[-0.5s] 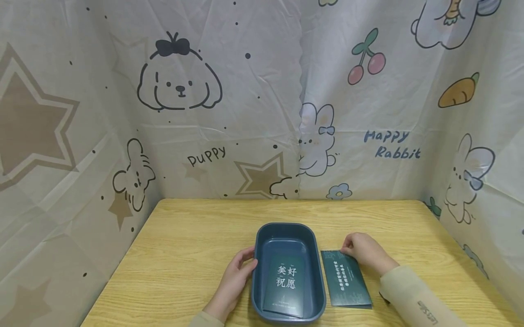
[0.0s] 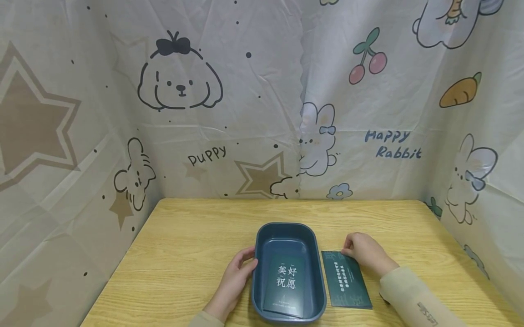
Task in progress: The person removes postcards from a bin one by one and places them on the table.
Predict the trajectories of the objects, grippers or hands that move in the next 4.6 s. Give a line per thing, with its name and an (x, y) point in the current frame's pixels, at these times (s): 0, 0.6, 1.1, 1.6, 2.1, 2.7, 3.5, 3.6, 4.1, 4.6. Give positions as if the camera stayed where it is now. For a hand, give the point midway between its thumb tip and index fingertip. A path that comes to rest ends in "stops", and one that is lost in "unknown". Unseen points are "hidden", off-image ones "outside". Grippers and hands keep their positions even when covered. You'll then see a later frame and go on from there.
right hand: (335, 248) (335, 247) (327, 239) (310, 241) (298, 251) (290, 263) stops

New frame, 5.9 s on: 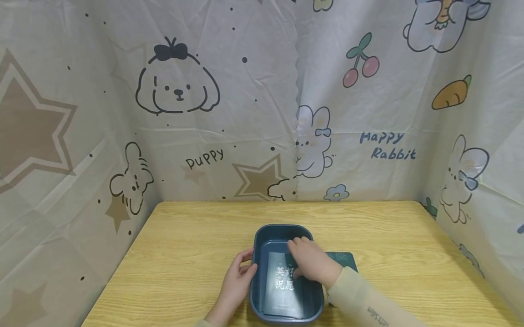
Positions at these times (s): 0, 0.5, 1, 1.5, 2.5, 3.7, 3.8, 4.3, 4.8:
green postcard with four large characters: (283, 283) (282, 285) (281, 285) (285, 273) (328, 264) (343, 276) stops
right hand: (284, 260) (282, 254) (279, 251) (285, 240) (322, 231) (332, 245) stops

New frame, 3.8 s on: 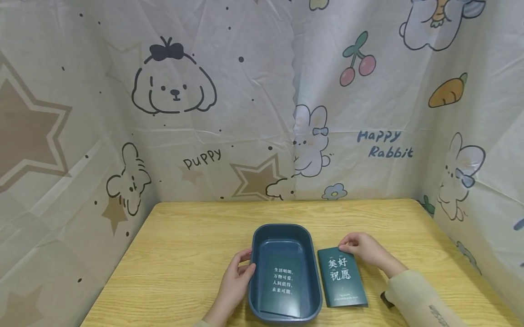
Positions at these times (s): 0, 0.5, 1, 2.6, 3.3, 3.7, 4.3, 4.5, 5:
right hand: (330, 244) (331, 245) (333, 247) (333, 248) (323, 239) (305, 236) (286, 250) (283, 254) (280, 260)

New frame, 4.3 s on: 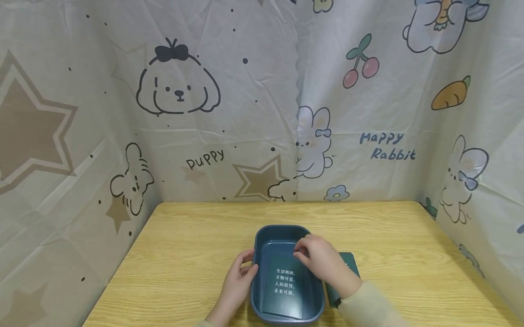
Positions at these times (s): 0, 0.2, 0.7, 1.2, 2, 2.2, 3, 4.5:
right hand: (288, 251) (285, 255) (282, 261) (283, 266) (285, 268) (285, 266) (284, 259) (290, 248)

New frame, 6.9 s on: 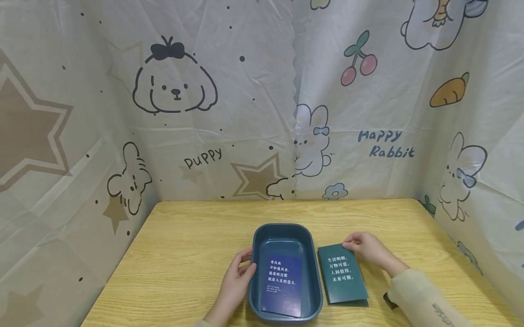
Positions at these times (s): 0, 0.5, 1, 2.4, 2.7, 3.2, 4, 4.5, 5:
right hand: (334, 242) (334, 245) (334, 247) (336, 249) (333, 245) (312, 239) (275, 247) (276, 253) (278, 259)

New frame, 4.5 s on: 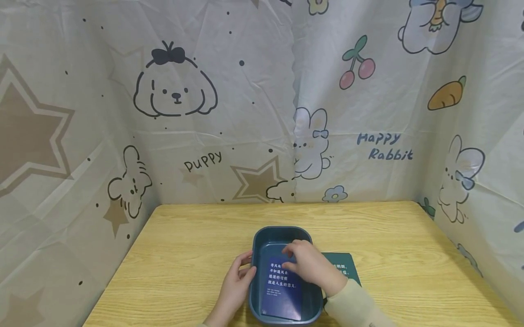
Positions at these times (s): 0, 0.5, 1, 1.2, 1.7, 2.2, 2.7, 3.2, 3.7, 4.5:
blue postcard with white text: (282, 287) (282, 287) (282, 287) (282, 287) (282, 286) (282, 286) (282, 286) (282, 284) (282, 284) (285, 274)
right hand: (276, 255) (278, 262) (280, 265) (281, 266) (281, 265) (280, 262) (279, 261) (278, 256) (278, 252) (283, 243)

